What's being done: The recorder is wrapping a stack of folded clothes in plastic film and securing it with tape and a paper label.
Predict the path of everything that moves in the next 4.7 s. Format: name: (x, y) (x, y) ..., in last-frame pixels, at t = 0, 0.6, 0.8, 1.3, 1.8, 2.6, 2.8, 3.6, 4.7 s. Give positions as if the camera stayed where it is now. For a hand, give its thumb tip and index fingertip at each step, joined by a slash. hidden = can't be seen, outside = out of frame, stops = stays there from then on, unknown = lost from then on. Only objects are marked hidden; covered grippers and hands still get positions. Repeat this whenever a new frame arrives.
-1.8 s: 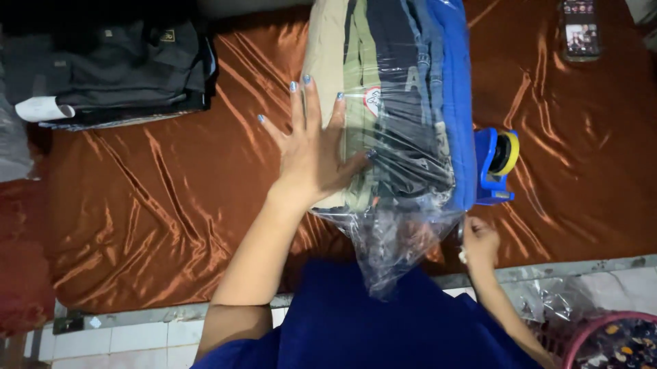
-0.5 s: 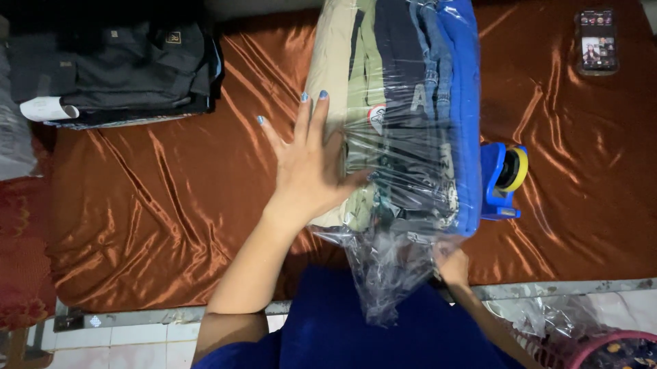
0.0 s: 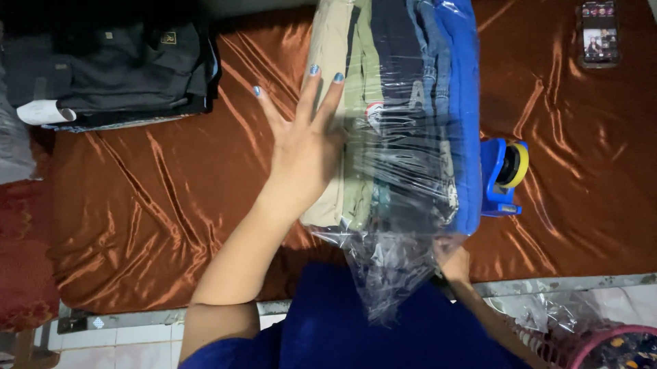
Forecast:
plastic-wrapped stack of folded clothes: (395, 118) (391, 130) (382, 132) (365, 134) (348, 145) (379, 146) (386, 144) (371, 148) (352, 151)
left hand: (338, 144)/(335, 151) (304, 156)/(313, 153) (299, 155)/(309, 153) (307, 203)/(316, 203) (310, 274)/(312, 272) (390, 224)/(397, 176) (393, 226)/(402, 176) (387, 226)/(391, 180) (312, 154)/(303, 146)
right hand: (435, 241)/(438, 239) (445, 236)/(450, 238) (438, 208)/(450, 184) (504, 198)/(505, 192) (373, 291)/(365, 282) (481, 236)/(479, 228) (522, 185)/(533, 178) (502, 220)/(508, 227) (333, 128)/(337, 120)

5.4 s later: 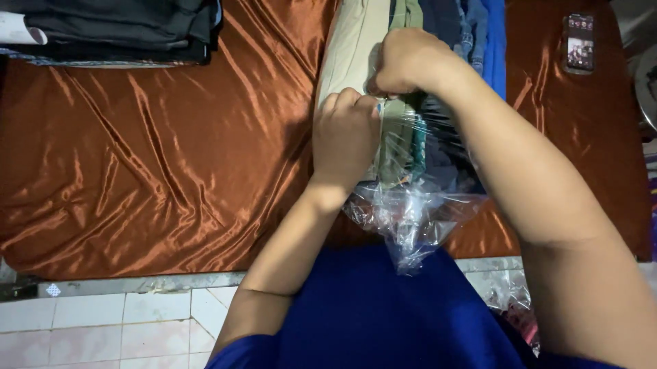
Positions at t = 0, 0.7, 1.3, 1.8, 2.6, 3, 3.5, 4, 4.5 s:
plastic-wrapped stack of folded clothes: (411, 97) (419, 108) (430, 107) (422, 102) (402, 94) (406, 94) (423, 83) (433, 98) (425, 103)
left hand: (377, 111)/(373, 107) (372, 120)/(394, 97) (397, 132)/(397, 88) (389, 148)/(384, 105) (394, 150)/(384, 116) (398, 153)/(390, 118) (417, 183)/(422, 151) (414, 180)/(419, 150) (418, 181)/(426, 149)
right hand: (378, 89)/(392, 78) (552, 137)/(553, 142) (497, 199)/(500, 193) (508, 206)/(500, 203) (367, 92)/(371, 84) (398, 96)/(427, 72) (517, 161)/(521, 161) (515, 186)/(519, 179) (506, 181)/(503, 185)

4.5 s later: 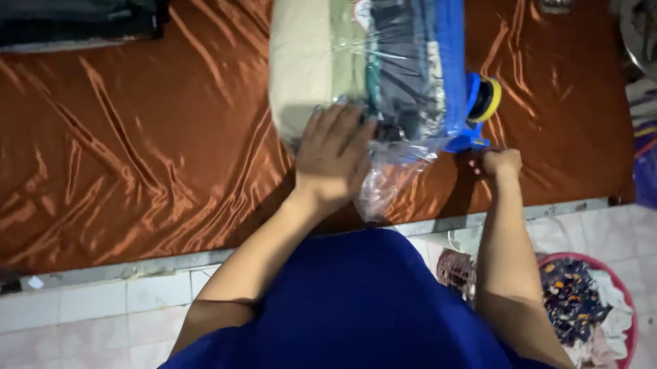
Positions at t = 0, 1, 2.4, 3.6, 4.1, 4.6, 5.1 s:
plastic-wrapped stack of folded clothes: (365, 70) (343, 50) (379, 46) (394, 61) (366, 57) (358, 48) (396, 48)
left hand: (367, 155)/(370, 121) (367, 134)/(346, 85) (372, 127)/(365, 86) (371, 136)/(362, 88) (372, 145)/(357, 92) (368, 144)/(351, 93) (302, 120)/(308, 99)
right hand: (481, 150)/(477, 154) (376, 52)/(372, 41) (520, 123)/(527, 122) (529, 145)/(524, 143) (361, 69)/(364, 58) (387, 39)/outside (536, 25)/(545, 32)

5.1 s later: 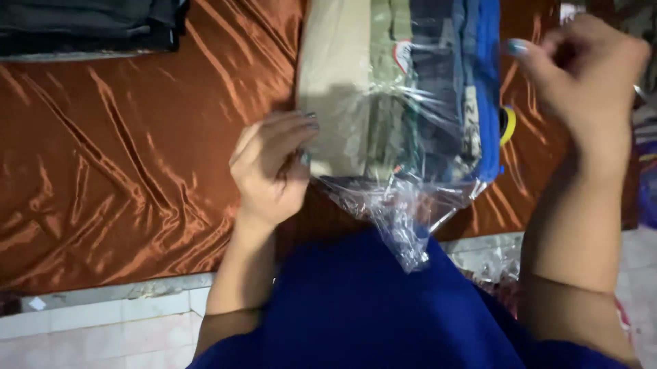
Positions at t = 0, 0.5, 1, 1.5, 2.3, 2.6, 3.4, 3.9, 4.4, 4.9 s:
plastic-wrapped stack of folded clothes: (398, 92) (425, 108) (478, 106) (495, 107) (454, 110) (436, 114) (426, 115) (427, 117) (425, 120) (420, 118)
long white paper label strip: hidden hidden hidden hidden hidden hidden (356, 82) (335, 206) (351, 217) (362, 215)
left hand: (304, 159)/(310, 138) (415, 194)/(427, 169) (427, 196)/(432, 189) (432, 186)/(439, 173) (434, 214)/(442, 191) (443, 227)/(464, 191) (442, 225)/(460, 213) (443, 228)/(465, 212) (443, 223)/(452, 210) (424, 223)/(434, 207)
right hand: (530, 63)/(538, 70) (452, 130)/(454, 132) (448, 159)/(448, 152) (423, 178)/(430, 163) (427, 148)/(438, 130) (422, 147)/(435, 126) (519, 184)/(521, 172) (433, 228)/(452, 194) (450, 211)/(453, 202) (445, 223)/(442, 207)

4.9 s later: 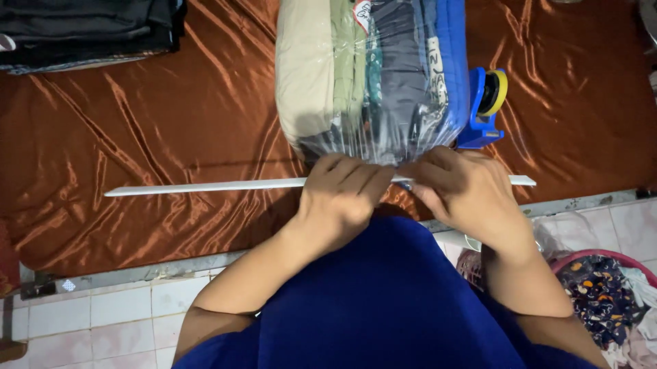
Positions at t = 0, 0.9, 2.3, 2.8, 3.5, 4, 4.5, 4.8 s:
long white paper label strip: (320, 182) (348, 173) (351, 158) (356, 143) (360, 140) (362, 144) (364, 141) (370, 139)
left hand: (383, 186)/(390, 169) (374, 184)/(384, 168) (344, 168)/(352, 155) (309, 136)/(326, 129) (419, 140)/(432, 96) (421, 139)/(438, 101) (419, 144)/(435, 102) (417, 133)/(421, 124)
right hand: (410, 187)/(406, 171) (444, 196)/(455, 173) (422, 166)/(414, 153) (449, 152)/(466, 149) (611, 105)/(603, 107) (511, 142)/(521, 135) (495, 167)/(503, 172) (477, 232)/(479, 226)

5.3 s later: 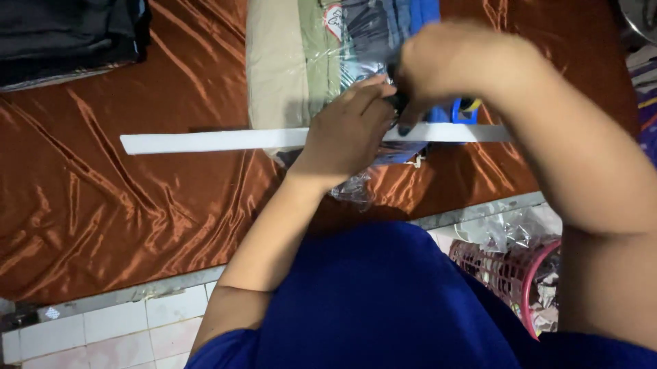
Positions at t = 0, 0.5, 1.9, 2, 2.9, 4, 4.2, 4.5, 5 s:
long white paper label strip: (328, 137) (333, 140) (321, 123) (326, 122) (347, 120) (348, 130) (348, 130) (333, 123) (336, 125)
left hand: (385, 120)/(387, 109) (415, 125)/(426, 89) (254, 139)/(256, 110) (257, 143)/(262, 114) (384, 149)/(375, 93) (485, 186)/(512, 164) (384, 178)/(384, 178) (334, 141)/(323, 107) (332, 145)/(319, 112)
right hand: (410, 116)/(427, 88) (507, 115)/(502, 110) (435, 181)/(429, 164) (322, 138)/(336, 136) outside/(645, 65) (438, 165)/(437, 163) (440, 226)/(438, 225) (358, 130)/(362, 130) (364, 89)/(388, 51)

